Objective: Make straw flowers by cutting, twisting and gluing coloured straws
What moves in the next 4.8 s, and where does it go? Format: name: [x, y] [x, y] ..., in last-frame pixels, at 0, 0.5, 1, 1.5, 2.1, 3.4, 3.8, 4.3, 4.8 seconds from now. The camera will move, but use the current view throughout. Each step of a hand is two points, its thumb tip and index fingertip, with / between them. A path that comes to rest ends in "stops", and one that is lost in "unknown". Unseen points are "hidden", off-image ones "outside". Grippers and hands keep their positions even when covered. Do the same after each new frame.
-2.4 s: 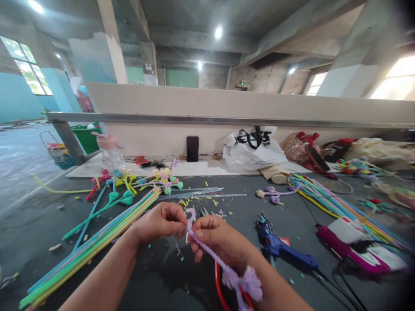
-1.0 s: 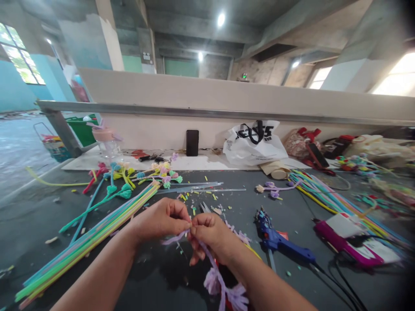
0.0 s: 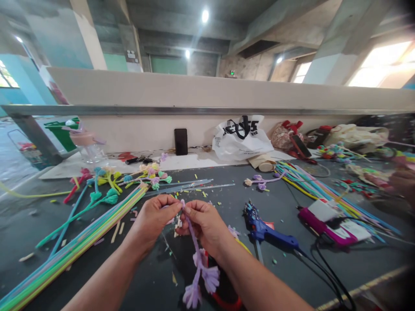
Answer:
purple straw flower sprig: [196, 251] [200, 254] [197, 264] [192, 275] [198, 264] [203, 261] [201, 259] [194, 255] [195, 260]
left hand: [185, 204]/[183, 209] [185, 205]/[186, 209] [179, 215]/[178, 217] [173, 227]/[175, 228] [172, 203]/[177, 205] [177, 214]/[179, 215] [179, 208]/[181, 206] [183, 203]/[182, 208] [184, 206]/[183, 213]
right hand: [184, 207]/[185, 211] [184, 209]/[187, 212] [179, 223]/[180, 222] [171, 237]/[171, 237] [177, 223]/[181, 221] [178, 219]/[177, 217] [181, 215]/[180, 214] [181, 210]/[183, 212] [181, 210]/[182, 213]

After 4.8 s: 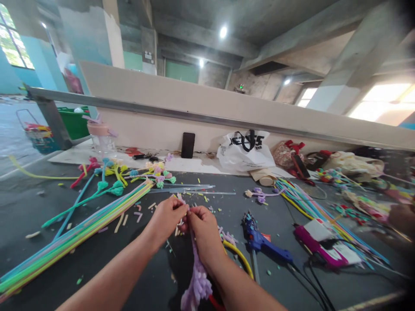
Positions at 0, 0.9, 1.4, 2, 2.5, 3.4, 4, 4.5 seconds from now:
purple straw flower sprig: [196, 259] [195, 261] [195, 264] [196, 250] [182, 255] [185, 255] [190, 255] [190, 258]
right hand: [186, 210]/[186, 213] [186, 218]/[183, 217] [184, 213]/[183, 223] [191, 207]/[187, 217] [187, 210]/[181, 215] [184, 211]/[186, 215] [184, 214]/[182, 218] [181, 211]/[185, 215]

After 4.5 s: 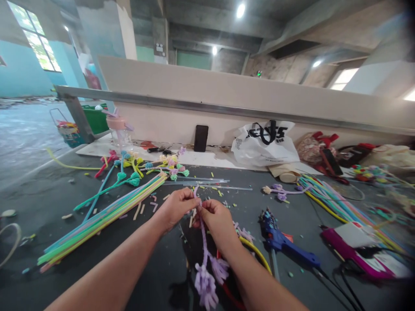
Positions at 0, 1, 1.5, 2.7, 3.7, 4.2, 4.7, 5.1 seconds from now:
purple straw flower sprig: [206, 251] [209, 247] [215, 257] [211, 254] [209, 259] [210, 262] [204, 259] [212, 260]
left hand: [201, 200]/[196, 206] [201, 199]/[199, 203] [203, 205]/[202, 209] [205, 205]/[201, 208] [208, 212]/[205, 212] [214, 216]/[210, 213] [213, 212]/[211, 204] [207, 205]/[201, 207]
right hand: [196, 205]/[200, 209] [200, 205]/[199, 209] [202, 208]/[202, 214] [199, 204]/[202, 210] [208, 201]/[210, 217] [211, 208]/[216, 223] [212, 210]/[217, 220] [207, 207]/[211, 217]

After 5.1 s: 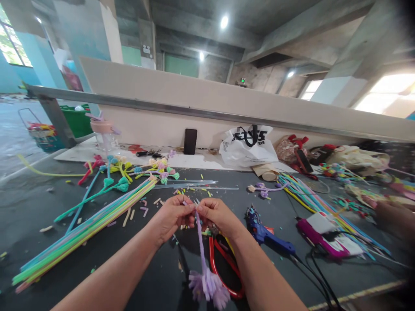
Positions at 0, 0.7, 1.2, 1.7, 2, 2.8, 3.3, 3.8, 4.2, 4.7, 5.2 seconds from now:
purple straw flower sprig: [202, 257] [203, 250] [205, 246] [216, 232] [182, 182] [179, 184] [194, 177] [180, 181] [174, 184] [169, 188] [176, 184]
left hand: [197, 205]/[192, 207] [196, 205]/[195, 209] [197, 213]/[210, 205] [196, 209]/[202, 208] [191, 197]/[190, 202] [195, 207]/[189, 215] [194, 199]/[196, 195] [190, 203]/[191, 207] [193, 204]/[194, 206] [194, 208]/[191, 204] [195, 209]/[192, 209]
right hand: [197, 207]/[201, 216] [198, 201]/[200, 208] [200, 200]/[202, 207] unknown

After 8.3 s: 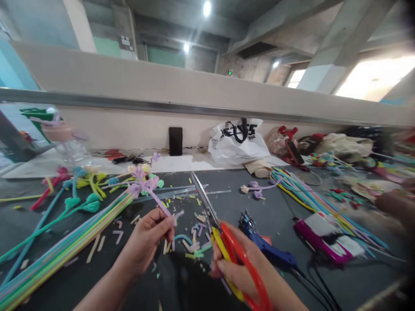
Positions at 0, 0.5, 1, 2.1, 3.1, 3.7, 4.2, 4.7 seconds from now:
purple straw flower sprig: [152, 194] [143, 195] [147, 192] [158, 195] [175, 198] [185, 193] [166, 215] [171, 227]
scissors with red and yellow handles: [219, 232] [213, 241] [207, 248] [202, 256] [194, 269] stops
left hand: [174, 218]/[172, 227] [172, 216]/[170, 223] [175, 220]/[179, 220] [181, 223]/[181, 226] [184, 235]/[186, 246] [179, 229]/[176, 245] [165, 211]/[164, 211] [172, 217]/[171, 224]

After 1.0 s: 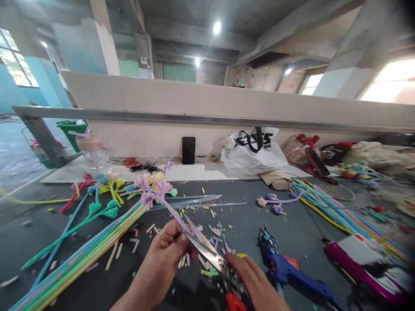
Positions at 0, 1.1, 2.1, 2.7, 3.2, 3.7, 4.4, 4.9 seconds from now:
purple straw flower sprig: [165, 203] [175, 207] [191, 210] [200, 205] [182, 228] [188, 241] [188, 231] [187, 235]
scissors with red and yellow handles: [224, 269] [218, 277] [212, 292] stops
left hand: [192, 234]/[196, 234] [198, 238]/[198, 241] [201, 251]/[203, 264] [195, 243]/[192, 262] [181, 224]/[180, 224] [188, 230]/[187, 238] [187, 225]/[187, 228] [180, 221]/[173, 211]
right hand: [230, 305]/[220, 256] [217, 306]/[212, 264] [207, 232]/[198, 227] [197, 214]/[199, 218] [180, 236]/[185, 240] [186, 232]/[190, 229] [187, 232]/[186, 224] [185, 230]/[186, 232]

